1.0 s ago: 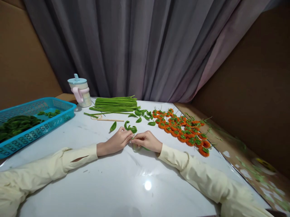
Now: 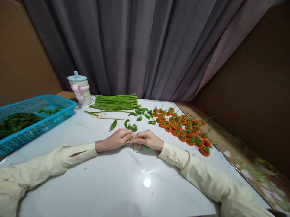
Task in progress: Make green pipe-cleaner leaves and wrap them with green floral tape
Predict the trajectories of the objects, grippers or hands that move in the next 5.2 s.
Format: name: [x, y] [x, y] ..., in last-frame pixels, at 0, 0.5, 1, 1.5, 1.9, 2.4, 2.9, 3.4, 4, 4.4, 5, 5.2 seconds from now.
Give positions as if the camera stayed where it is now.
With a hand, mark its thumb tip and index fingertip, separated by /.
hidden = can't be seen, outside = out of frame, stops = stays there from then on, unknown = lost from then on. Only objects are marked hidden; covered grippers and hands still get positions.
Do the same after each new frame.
green pipe-cleaner leaf: hidden [125, 143] [126, 137] [126, 140] [127, 142] [128, 139] [128, 143] [127, 146] [126, 141] hidden hidden hidden
left hand: [135, 134]/[128, 142] [137, 138]/[125, 146] [136, 140]/[133, 140] [130, 139]/[130, 141] [123, 138]/[126, 143] [136, 144]/[129, 145] [136, 133]/[132, 139] [136, 134]/[134, 140] [135, 138]/[132, 144] [133, 141]/[130, 146] [135, 145]/[133, 150] [136, 142]/[133, 148]
right hand: [133, 141]/[133, 145] [133, 143]/[134, 148] [133, 141]/[138, 147] [133, 141]/[136, 146] [133, 142]/[134, 146] [133, 144]/[133, 146] [132, 144]/[133, 145] [135, 140]/[135, 142] [135, 141]/[134, 144] [134, 142]/[135, 146] [138, 148]/[135, 150] [138, 147]/[135, 148]

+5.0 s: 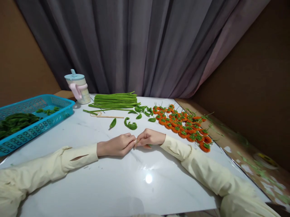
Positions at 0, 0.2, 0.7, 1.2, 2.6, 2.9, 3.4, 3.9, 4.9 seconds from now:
green pipe-cleaner leaf: hidden hidden hidden hidden hidden [120, 151] [118, 150] [117, 149] [119, 138]
green floral tape roll: [149, 146] [149, 145] [149, 145] hidden [149, 144] [150, 144] [152, 144] [154, 144] [160, 143]
left hand: [135, 143]/[133, 148] [136, 140]/[133, 145] [135, 139]/[133, 144] [135, 139]/[133, 146] [136, 143]/[132, 149] [137, 142]/[132, 147] [137, 150]/[129, 155] [135, 143]/[129, 146] [128, 126]/[130, 136]
right hand: [138, 146]/[136, 148] [138, 145]/[135, 146] [136, 141]/[135, 145] [138, 144]/[134, 147] [138, 145]/[140, 150] [139, 145]/[140, 151] [141, 148]/[143, 153] [143, 143]/[144, 150] [153, 138]/[142, 135]

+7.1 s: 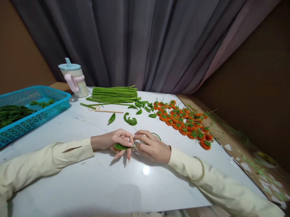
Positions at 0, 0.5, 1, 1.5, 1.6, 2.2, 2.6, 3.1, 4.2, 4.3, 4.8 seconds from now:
green pipe-cleaner leaf: [121, 146] [131, 140] [132, 133] [131, 134] [131, 134] [140, 121] [143, 103] hidden hidden hidden hidden
green floral tape roll: [155, 138] [155, 138] [155, 138] [155, 138] [155, 138] [155, 138] [155, 138] [155, 138] [152, 149] stops
left hand: [133, 144]/[130, 147] [136, 131]/[135, 151] [134, 132]/[132, 133] [133, 132]/[131, 133] [134, 132]/[130, 133] [133, 124]/[135, 132] [132, 126]/[131, 129] [136, 136]/[135, 138] [135, 134]/[131, 140] [135, 135]/[130, 140] [134, 137]/[130, 143]
right hand: [138, 149]/[137, 149] [138, 155]/[143, 158] [141, 136]/[145, 149] [144, 132]/[136, 143] [142, 135]/[136, 144] [147, 126]/[150, 130] [143, 103]/[150, 104] [151, 97]/[145, 95] [130, 143]/[136, 140] [131, 141]/[136, 140] [131, 145]/[135, 146]

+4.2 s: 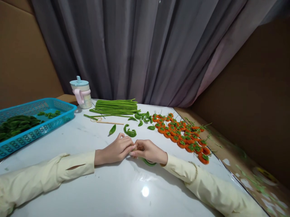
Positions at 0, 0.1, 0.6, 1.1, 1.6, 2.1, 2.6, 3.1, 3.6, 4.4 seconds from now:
green floral tape roll: [150, 160] [149, 161] [150, 161] [149, 161] [149, 161] [146, 162] [144, 164] [146, 162] [147, 160] [147, 160]
left hand: [134, 146]/[130, 152] [134, 147]/[130, 152] [134, 149]/[129, 155] [134, 153]/[129, 160] [135, 149]/[130, 157] [135, 149]/[129, 156] [135, 150]/[129, 157] [131, 135]/[128, 143] [123, 147]/[137, 144] [123, 153]/[138, 148]
right hand: [129, 155]/[135, 152] [130, 153]/[135, 152] [131, 156]/[134, 158] [129, 158]/[133, 162] [134, 155]/[132, 161] [133, 153]/[134, 162] [132, 154]/[136, 167] [127, 161]/[122, 150] [137, 140]/[135, 138] [139, 141]/[137, 145]

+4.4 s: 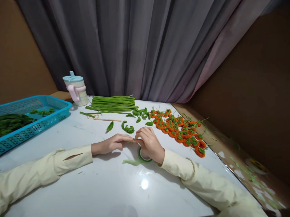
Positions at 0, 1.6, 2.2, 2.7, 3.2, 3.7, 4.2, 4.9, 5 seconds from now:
green pipe-cleaner leaf: [110, 127] [110, 127] [110, 127] [110, 127] [110, 127] [110, 127] [118, 139] [128, 145] [129, 145]
left hand: [121, 149]/[136, 144] [128, 138]/[134, 140] [130, 138]/[134, 141] [131, 164]/[126, 161] [124, 149]/[121, 153] [108, 135]/[112, 124] [116, 136]/[120, 139] [124, 146]/[128, 143] [124, 146]/[128, 146]
right hand: [136, 137]/[135, 141] [269, 184]/[271, 188] [282, 191]/[286, 186] [175, 167]/[169, 152] [126, 152]/[129, 152] [129, 155]/[131, 152] [131, 150]/[136, 152] [131, 146]/[132, 152] [131, 146]/[132, 152]

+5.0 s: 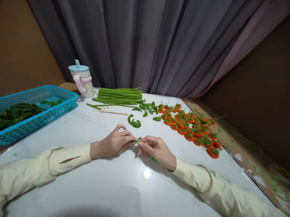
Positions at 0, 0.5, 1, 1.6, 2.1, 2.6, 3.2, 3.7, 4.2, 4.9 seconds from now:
green pipe-cleaner leaf: [136, 140] [134, 139] [138, 142] [138, 143] [139, 144] [138, 143] [138, 145] [138, 146] [136, 150] [131, 151]
left hand: [131, 141]/[135, 141] [129, 141]/[137, 144] [129, 140]/[137, 142] [131, 141]/[136, 144] [134, 142]/[140, 144] [133, 141]/[138, 144] [133, 142]/[137, 146] [140, 144]/[138, 150] [138, 147]/[136, 152] [139, 148]/[133, 152]
right hand: [139, 142]/[139, 148] [140, 142]/[140, 147] [140, 144]/[140, 144] [140, 146]/[142, 144] [142, 143]/[143, 143] [143, 144]/[143, 142] [143, 145]/[143, 144] [142, 148]/[142, 144] [142, 150]/[140, 149] [145, 150]/[140, 147]

